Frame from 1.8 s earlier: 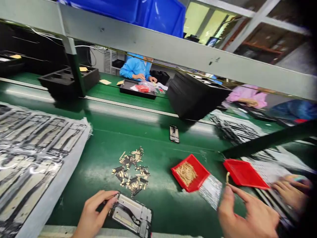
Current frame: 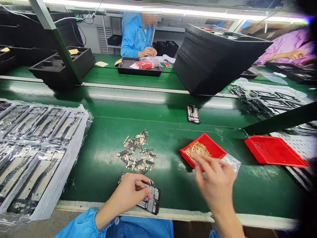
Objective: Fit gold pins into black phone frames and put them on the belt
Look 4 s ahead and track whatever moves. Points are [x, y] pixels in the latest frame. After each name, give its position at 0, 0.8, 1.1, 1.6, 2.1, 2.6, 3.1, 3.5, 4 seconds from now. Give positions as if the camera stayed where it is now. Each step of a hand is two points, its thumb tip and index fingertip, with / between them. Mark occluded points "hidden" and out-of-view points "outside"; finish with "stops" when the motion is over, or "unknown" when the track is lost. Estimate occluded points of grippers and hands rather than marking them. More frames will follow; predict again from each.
left hand: [153, 192]/[153, 187] [134, 206]/[142, 181] [134, 206]/[141, 180] [135, 205]/[141, 180] [135, 204]/[141, 181] [136, 204]/[142, 180] [135, 204]/[141, 181] [135, 204]/[141, 182] [139, 205]/[140, 186]
right hand: [194, 163]/[190, 157] [153, 187]/[153, 193] [153, 187]/[153, 193] [153, 187]/[153, 193] [153, 187]/[153, 192] [153, 187]/[153, 192] [152, 186]/[152, 192] [152, 188]/[151, 189] [153, 187]/[151, 188]

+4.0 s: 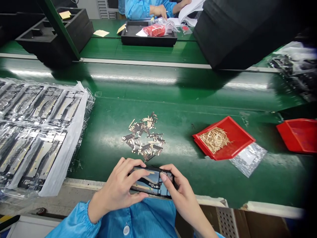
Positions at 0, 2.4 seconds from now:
right hand: [162, 173]/[159, 172] [156, 186]/[153, 181]

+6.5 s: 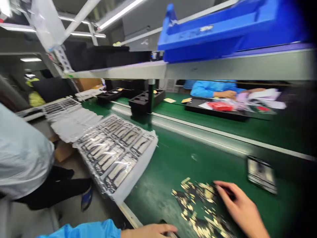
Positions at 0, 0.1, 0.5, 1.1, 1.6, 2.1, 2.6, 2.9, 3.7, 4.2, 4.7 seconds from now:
small black and gold pin piece: hidden hidden [188, 173] [201, 186] [202, 186] [201, 187] [202, 187] [204, 189] outside outside outside
right hand: [219, 185]/[217, 187] [221, 187]/[219, 187] [194, 182]/[189, 180] [205, 188]/[202, 192] [202, 191]/[197, 194] [202, 191]/[197, 194] [205, 189]/[200, 195] [208, 200]/[205, 205] outside outside outside

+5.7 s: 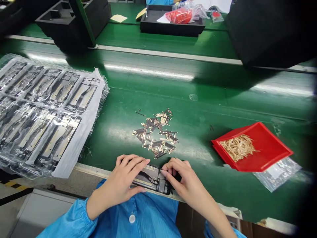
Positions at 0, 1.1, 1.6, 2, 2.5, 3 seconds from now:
black phone frame: [151, 179] [156, 183] [157, 181] [159, 183] [155, 178] [152, 174]
left hand: [144, 189]/[150, 161] [150, 190]/[154, 170] [151, 189]/[157, 168] [150, 191]/[158, 160] [152, 178]/[154, 165] [143, 170]/[140, 180]
right hand: [163, 169]/[163, 175] [168, 176]/[165, 171] [171, 173]/[167, 173] [173, 172]/[167, 168] [174, 175]/[165, 174] [167, 176]/[168, 178]

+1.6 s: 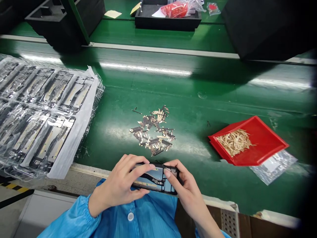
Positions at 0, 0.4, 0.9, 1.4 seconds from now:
black phone frame: [155, 178] [156, 181] [152, 177] [148, 173]
left hand: [148, 187]/[152, 166] [147, 189]/[153, 158] [148, 175]/[150, 163] [139, 168]/[135, 178]

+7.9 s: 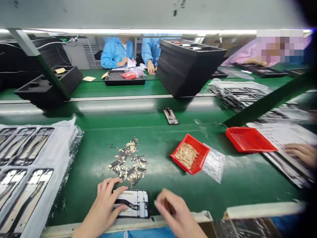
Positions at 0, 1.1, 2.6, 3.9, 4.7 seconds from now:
small black and gold pin piece: hidden [122, 150] [123, 150] [151, 185] [140, 191]
left hand: [124, 202]/[127, 190] [124, 150]/[127, 148] unknown
right hand: [153, 195]/[153, 200] [123, 150]/[125, 154] [124, 150]/[126, 156] [168, 176]/[164, 176] [143, 189]/[143, 194]

